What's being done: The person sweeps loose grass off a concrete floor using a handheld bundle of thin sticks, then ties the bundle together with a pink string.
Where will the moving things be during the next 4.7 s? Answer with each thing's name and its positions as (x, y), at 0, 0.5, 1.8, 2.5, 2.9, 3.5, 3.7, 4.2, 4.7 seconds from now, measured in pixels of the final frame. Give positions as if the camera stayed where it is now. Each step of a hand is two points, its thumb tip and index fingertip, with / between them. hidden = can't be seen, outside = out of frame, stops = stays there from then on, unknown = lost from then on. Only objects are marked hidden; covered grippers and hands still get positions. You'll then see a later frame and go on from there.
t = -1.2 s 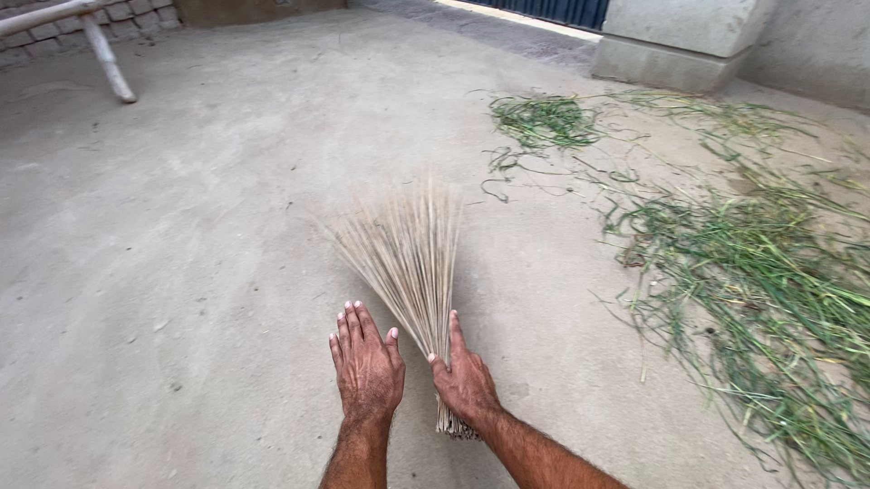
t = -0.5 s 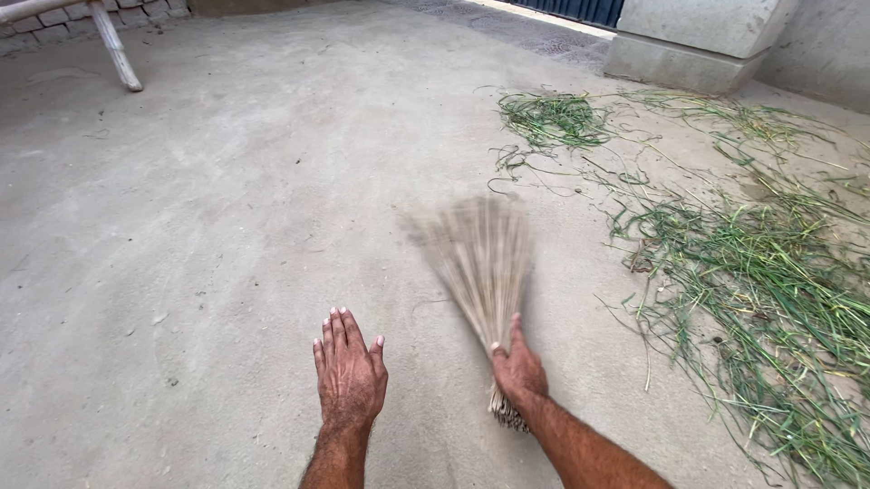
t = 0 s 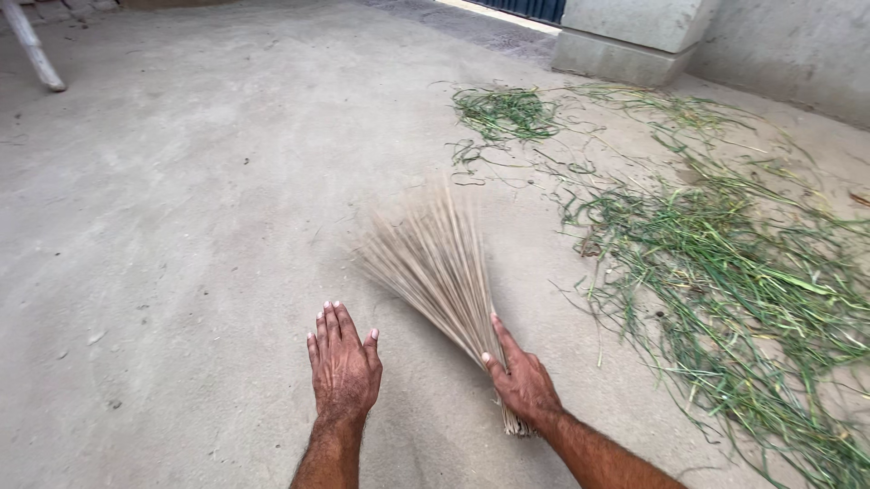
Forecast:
broom of thin sticks: (453, 296) (503, 301) (566, 292) (567, 299) (509, 269) (432, 280) (447, 274) (491, 231) (424, 252)
left hand: (371, 331)/(336, 306) (399, 326)/(365, 299) (424, 330)/(391, 301) (419, 331)/(385, 299) (399, 326)/(365, 298) (379, 328)/(343, 306) (376, 323)/(341, 301) (409, 299)/(379, 281) (381, 297)/(347, 278)
right hand: (486, 354)/(501, 314) (538, 367)/(553, 324) (600, 372)/(621, 328) (592, 363)/(613, 324) (514, 335)/(544, 312) (449, 338)/(468, 317) (471, 334)/(493, 296) (473, 289)/(515, 259) (419, 316)/(450, 281)

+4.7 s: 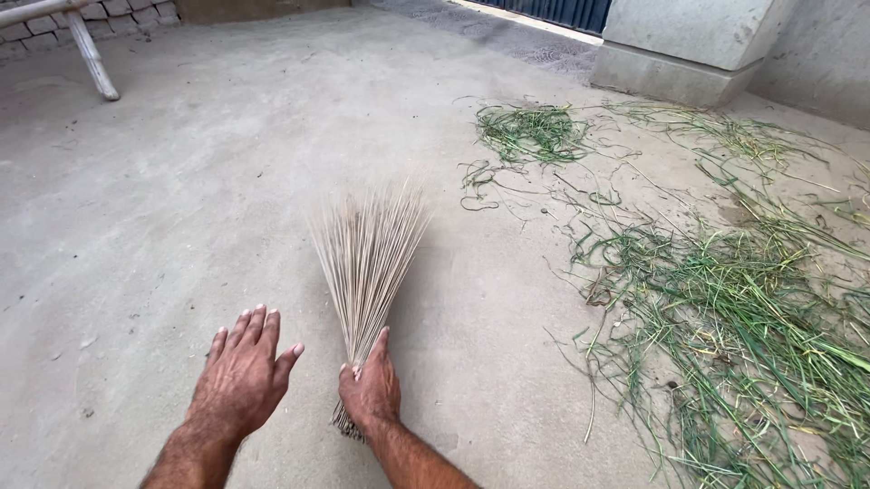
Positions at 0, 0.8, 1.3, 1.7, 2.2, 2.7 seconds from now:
broom of thin sticks: (364, 292) (444, 277) (485, 249) (400, 248) (377, 285) (489, 268)
small wisp of loose green grass: (481, 181) (481, 181) (481, 181) (466, 169) (439, 177) (498, 179)
left hand: (295, 346)/(269, 318) (354, 309)/(334, 279) (400, 282)/(378, 252) (362, 292)/(350, 257) (346, 297)/(332, 261) (371, 296)/(357, 261)
right hand: (346, 366)/(394, 327) (443, 326)/(477, 307) (479, 282)/(507, 285) (401, 290)/(428, 281) (391, 346)/(420, 326) (469, 319)/(496, 325)

